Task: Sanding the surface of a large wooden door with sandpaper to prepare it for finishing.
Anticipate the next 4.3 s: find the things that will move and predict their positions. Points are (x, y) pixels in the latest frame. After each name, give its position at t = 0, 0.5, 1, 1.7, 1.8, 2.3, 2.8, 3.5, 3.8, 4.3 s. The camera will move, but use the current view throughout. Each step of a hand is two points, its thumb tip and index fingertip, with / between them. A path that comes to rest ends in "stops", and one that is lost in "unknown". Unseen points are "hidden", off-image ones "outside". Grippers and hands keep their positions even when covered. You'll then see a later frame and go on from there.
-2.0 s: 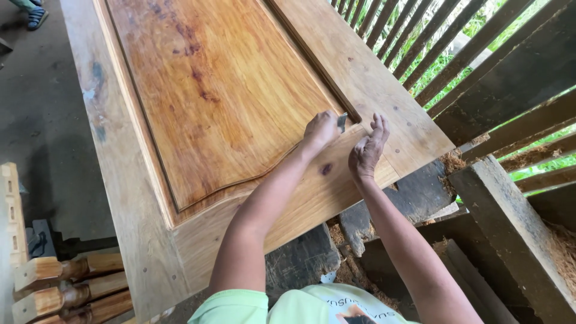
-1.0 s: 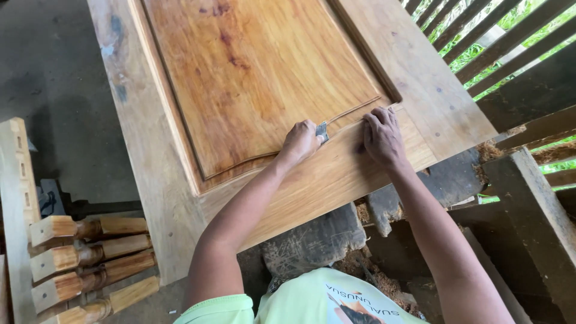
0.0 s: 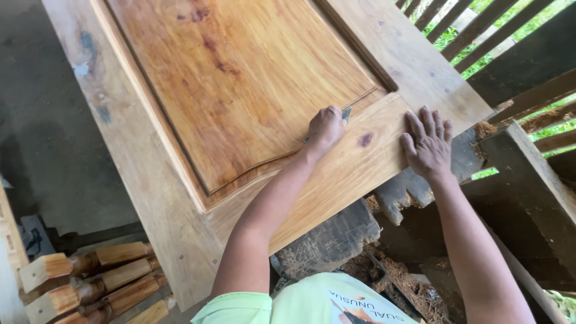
folded gray-blue sandpaper: (345, 114) (387, 79) (371, 90) (386, 81) (387, 81) (390, 83) (384, 84) (322, 134) (352, 106) (367, 93)
left hand: (343, 121)/(340, 122) (386, 87)/(382, 83) (371, 97)/(367, 96) (385, 87)/(383, 86) (387, 88)/(382, 86) (388, 87)/(383, 87) (382, 90)/(382, 90) (326, 139)/(319, 138) (352, 113)/(347, 112) (366, 97)/(361, 93)

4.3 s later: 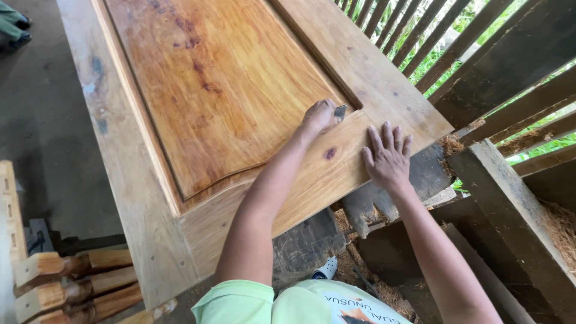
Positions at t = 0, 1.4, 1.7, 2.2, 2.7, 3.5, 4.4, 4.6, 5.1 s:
folded gray-blue sandpaper: (338, 112) (291, 148) (279, 162) (250, 173) (300, 138) (252, 170) (242, 182) (217, 202) (211, 206)
left hand: (337, 116)/(334, 112) (286, 149)/(289, 153) (276, 167)/(276, 166) (249, 178)/(249, 178) (302, 146)/(298, 146) (249, 177)/(247, 171) (239, 189)/(239, 185) (220, 208)/(223, 197) (216, 212)/(209, 192)
right hand: (363, 148)/(371, 127) (331, 136)/(332, 129) (328, 138)/(329, 130) (326, 138)/(328, 130) (325, 139)/(327, 131) (327, 139)/(328, 130) (286, 174)/(284, 167) (264, 187)/(263, 182) (279, 178)/(278, 171)

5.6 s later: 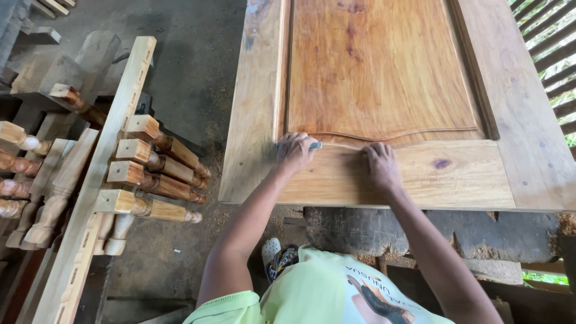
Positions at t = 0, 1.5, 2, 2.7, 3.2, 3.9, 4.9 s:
folded gray-blue sandpaper: (311, 146) (348, 141) (331, 138) (345, 140) (373, 145) (353, 142) (265, 131)
left hand: (313, 147)/(313, 145) (343, 140)/(345, 146) (332, 139)/(333, 141) (343, 141)/(342, 144) (367, 143)/(369, 151) (347, 142)/(350, 143) (276, 135)/(276, 139)
right hand: (365, 161)/(364, 150) (378, 163)/(395, 153) stops

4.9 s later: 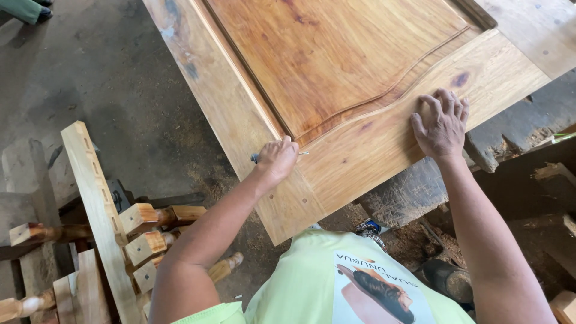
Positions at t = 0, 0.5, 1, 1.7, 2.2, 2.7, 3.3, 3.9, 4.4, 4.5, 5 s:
folded gray-blue sandpaper: (275, 157) (298, 148) (343, 121) (275, 159) (276, 157) (257, 138) (273, 141) (273, 146) (264, 145) (260, 145) (267, 141)
left hand: (289, 153)/(290, 157) (311, 145)/(311, 148) (371, 113)/(372, 116) (282, 161)/(287, 146) (291, 156)/(299, 152) (282, 140)/(279, 142) (290, 145)/(288, 152) (291, 151)/(289, 154) (282, 145)/(284, 146) (281, 144)/(282, 145) (289, 148)/(286, 152)
right hand: (412, 116)/(424, 97) (414, 116)/(426, 97) (411, 118)/(420, 96) (300, 169)/(296, 156) (352, 137)/(354, 125) (386, 116)/(391, 102) stops

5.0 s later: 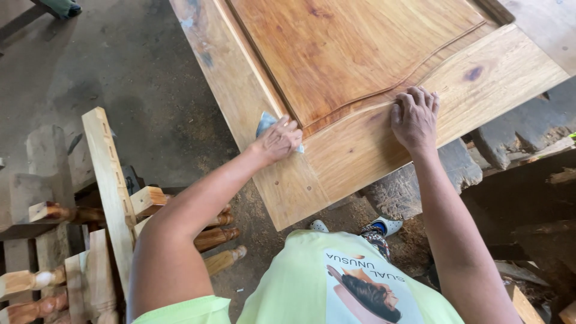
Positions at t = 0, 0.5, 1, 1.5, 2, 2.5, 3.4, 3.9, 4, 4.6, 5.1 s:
folded gray-blue sandpaper: (273, 130) (266, 147) (294, 127) (310, 128) (320, 97) (320, 103) (313, 100) (323, 95) (326, 89) (403, 46) (420, 49)
left hand: (294, 139)/(290, 142) (289, 153)/(284, 156) (294, 134)/(300, 120) (322, 133)/(322, 115) (334, 98)/(323, 79) (309, 106)/(287, 93) (271, 142)/(250, 142) (274, 135)/(250, 135) (274, 134)/(250, 133) (276, 141)/(255, 137) (373, 74)/(362, 58)
right hand: (393, 108)/(398, 98) (392, 109)/(397, 96) (326, 129)/(342, 105) (390, 113)/(393, 96) (392, 121)/(393, 98) (488, 67)/(486, 41) (291, 112)/(317, 89) (312, 104)/(310, 75) (308, 112)/(306, 87) (387, 71)/(385, 39) (428, 34)/(427, 11)

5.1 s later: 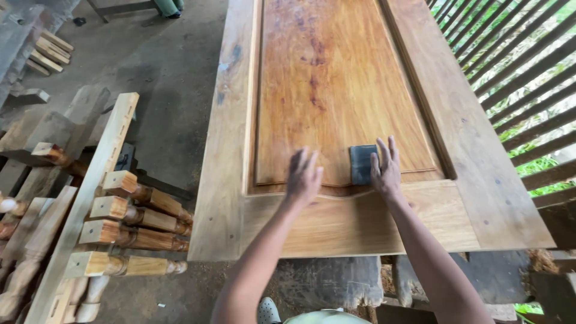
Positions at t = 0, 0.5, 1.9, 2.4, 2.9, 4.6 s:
folded gray-blue sandpaper: (364, 165) (357, 158) (284, 134) (282, 119) (272, 167) (272, 126)
left hand: (322, 166)/(317, 150) (377, 162)/(358, 144) (300, 137)/(284, 121) (298, 120)/(286, 106) (286, 170)/(275, 151) (287, 125)/(277, 113)
right hand: (373, 156)/(378, 139) (476, 184)/(501, 174) (484, 184)/(509, 175) (485, 188)/(510, 179) (482, 189)/(507, 179) unknown

